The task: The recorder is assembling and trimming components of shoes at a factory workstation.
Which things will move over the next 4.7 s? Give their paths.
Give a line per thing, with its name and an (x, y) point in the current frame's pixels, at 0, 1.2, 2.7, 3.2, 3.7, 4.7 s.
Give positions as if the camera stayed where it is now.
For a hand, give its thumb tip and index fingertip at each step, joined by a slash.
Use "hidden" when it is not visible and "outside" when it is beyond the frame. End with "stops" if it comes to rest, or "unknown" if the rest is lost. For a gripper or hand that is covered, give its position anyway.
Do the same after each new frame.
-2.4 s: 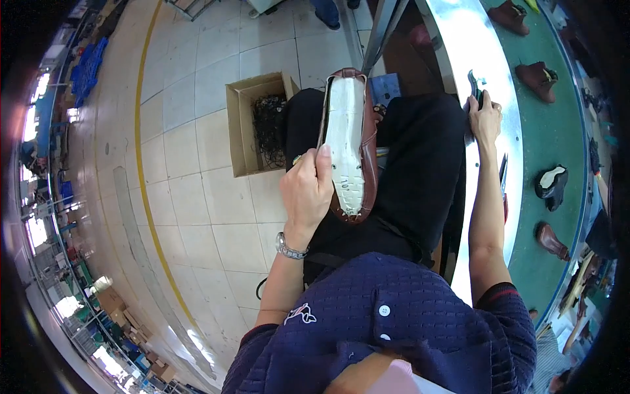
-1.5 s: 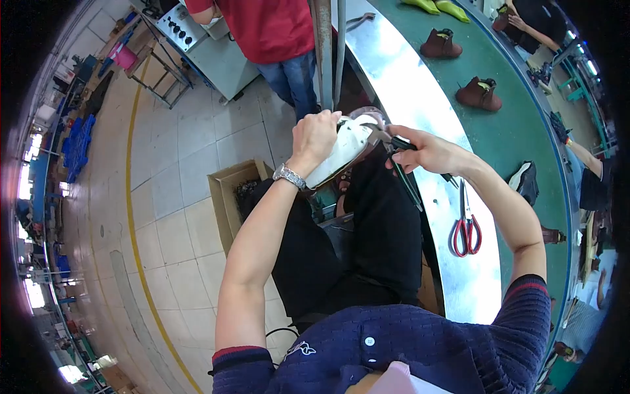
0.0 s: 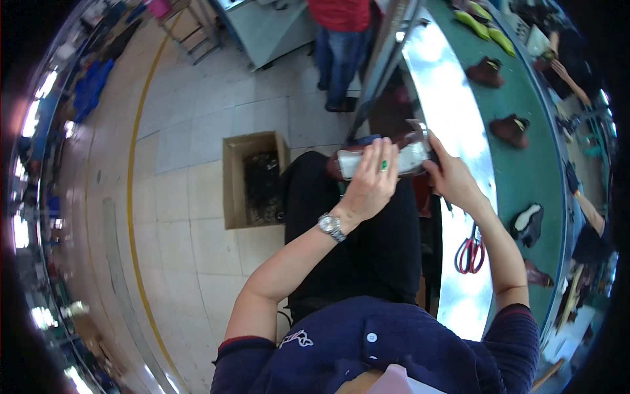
brown leather ankle boot: (382, 160) (384, 160) (374, 189) (338, 203) (342, 203) (337, 201)
green-handled lasting pliers: (429, 153) (412, 141) (420, 173) (348, 208) (356, 212) (339, 172)
left hand: (392, 179)/(391, 147) (375, 175)/(375, 148) (351, 213)/(328, 160) (321, 216)/(315, 203) (326, 180)/(342, 166) (341, 194)/(338, 166)
right hand: (427, 164)/(429, 134) (408, 167)/(398, 117) (419, 194)/(421, 146) (370, 228)/(348, 200) (380, 228)/(350, 195) (361, 186)/(331, 158)

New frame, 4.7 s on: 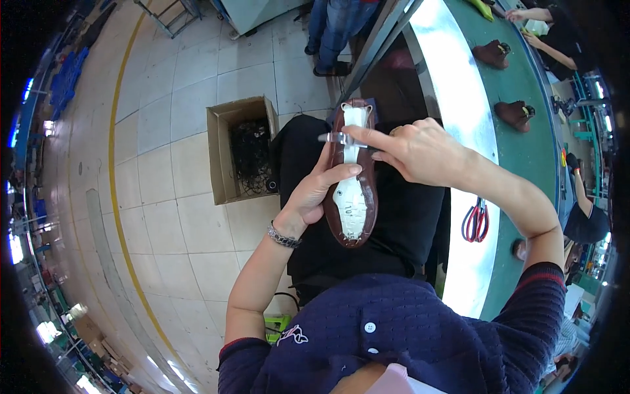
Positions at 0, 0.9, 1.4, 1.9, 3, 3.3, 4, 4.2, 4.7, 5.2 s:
brown leather ankle boot: (351, 172) (349, 171) (355, 169) (351, 168) (366, 209) (366, 214) (365, 221) (365, 226) (371, 244) (369, 191)
green-handled lasting pliers: (356, 141) (344, 182) (341, 210) (325, 194) (408, 243) (402, 245) (396, 247) (391, 259) (464, 189) (468, 191)
left hand: (359, 165)/(349, 133) (349, 198)/(342, 167) (363, 228)/(340, 167) (357, 233)/(342, 175) (358, 265)/(358, 173) (387, 197)/(375, 180) (385, 195)/(374, 193) (372, 203)/(367, 182) (366, 180)/(389, 223) (392, 129)/(434, 155)
right hand: (379, 156)/(348, 125) (384, 185)/(335, 162) (389, 217)/(341, 192) (380, 208)/(335, 177) (402, 237)/(396, 256) (398, 240)/(399, 262) (387, 256)/(409, 271) (380, 272)/(392, 277) (462, 196)/(468, 191) (410, 243)/(408, 204)

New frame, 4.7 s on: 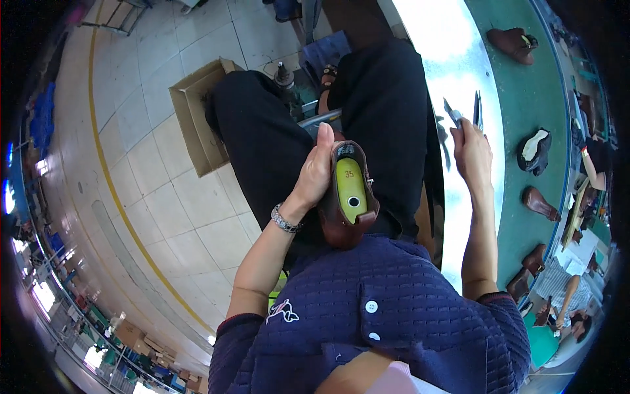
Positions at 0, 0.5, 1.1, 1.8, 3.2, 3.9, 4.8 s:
brown leather ankle boot: (348, 195) (322, 137) (535, 118) stops
brown leather ankle boot: (512, 44) (512, 44) (512, 44) (511, 56) (378, 142) (376, 153) (325, 135)
left hand: (316, 125)/(360, 170) (322, 57)/(388, 79) (315, 80)/(338, 79) (328, 98)/(346, 98) (366, 167)/(360, 120) (375, 176)/(322, 106) (312, 115)/(327, 95)
right hand: (455, 128)/(461, 122) (383, 194)/(376, 145) (515, 101)/(531, 102) (525, 49)/(523, 54) (394, 143)/(386, 120) (402, 171)/(395, 150) (343, 191)/(341, 122)

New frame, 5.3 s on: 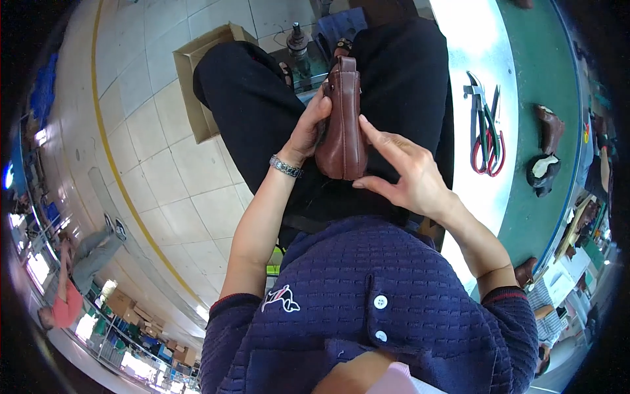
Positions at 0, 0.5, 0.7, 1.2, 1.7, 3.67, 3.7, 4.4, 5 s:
brown leather ankle boot: (342, 123) (340, 115) (331, 82) (291, 87) (300, 79) (322, 65) (319, 67) (322, 68) (317, 73)
green-handled lasting pliers: (482, 116) (482, 116) (482, 116) (482, 116) (479, 101) (323, 3) (323, 5) outside outside
black zip tie: hidden hidden (319, 157) (254, 54) (284, 48) (305, 40) (303, 42) (303, 40) (296, 43)
left hand: (319, 95)/(348, 93) (315, 95)/(342, 87) (293, 54)/(339, 57) (264, 59)/(316, 60) (261, 8)/outside (277, 39)/(282, 6) (275, 43)/(282, 8) (282, 41)/(282, 5) (277, 78)/(268, 55)
right hand: (361, 185)/(364, 118) (354, 176)/(365, 109) (342, 128)/(355, 54) (328, 23)/(334, 5) (474, 105)/(474, 100) (379, 48)/outside (382, 46)/outside (344, 22)/outside (387, 9)/outside

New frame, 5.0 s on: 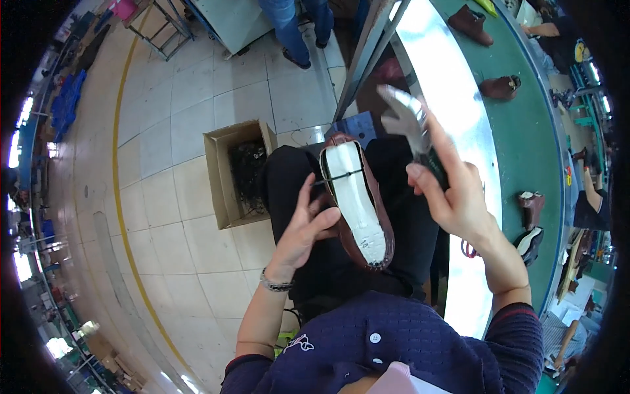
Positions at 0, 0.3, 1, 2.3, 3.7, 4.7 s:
brown leather ankle boot: (356, 203) (353, 208) (370, 242) (366, 235) (372, 209) (326, 199)
green-handled lasting pliers: (418, 138) (363, 148) (403, 238) (402, 259) (464, 188) (459, 184)
red-handled scissors: (471, 246) (471, 246) (471, 246) (471, 246) (471, 246) (493, 223)
black zip tie: (342, 176) (337, 177) hidden hidden (364, 267) (312, 164)
left hand: (333, 209)/(314, 179) (358, 207)/(348, 183) (364, 225)/(364, 198) (365, 204)/(370, 202) (378, 260)/(357, 193) (312, 162)/(314, 156)
right hand: (416, 175)/(423, 106) (379, 160)/(343, 117) (383, 279)/(394, 233) (387, 259)/(411, 281) (461, 193)/(465, 181) (491, 227)/(486, 225)

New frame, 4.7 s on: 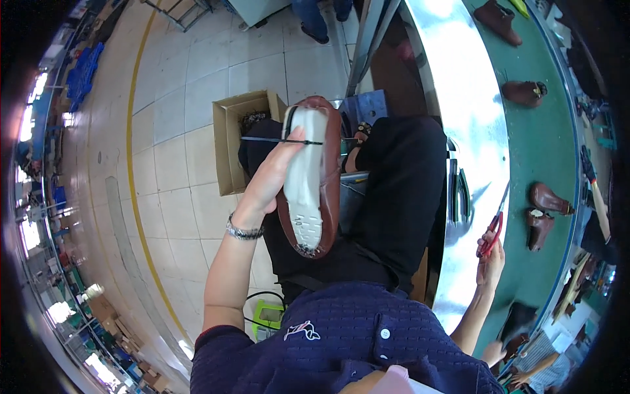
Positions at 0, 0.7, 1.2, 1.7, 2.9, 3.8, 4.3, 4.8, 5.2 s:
brown leather ankle boot: (309, 177) (320, 174) (320, 174) (320, 174) (320, 174) (320, 174) (331, 164) stops
red-handled scissors: (493, 229) (468, 210) (473, 232) (463, 207) (416, 201) (370, 232) (357, 216) (484, 188) (498, 198)
black zip tie: (293, 141) (307, 136) (307, 136) (307, 136) (307, 136) (307, 136) (317, 129) (322, 141) hidden
left hand: (297, 139)/(305, 133) (78, 204)/(59, 148) (91, 248)/(60, 219) (86, 323)/(71, 312) (121, 262)/(111, 241) (278, 165)/(254, 123) (330, 172)/(313, 142) (320, 138)/(320, 127) (211, 124)/(210, 104)
right hand: (491, 232)/(487, 229) (473, 202)/(455, 201) (459, 204)/(452, 209) (438, 195)/(437, 201) (393, 208)/(388, 203) (393, 224)/(354, 246) (375, 203)/(367, 246) (457, 187)/(469, 190) (480, 209)/(493, 205)

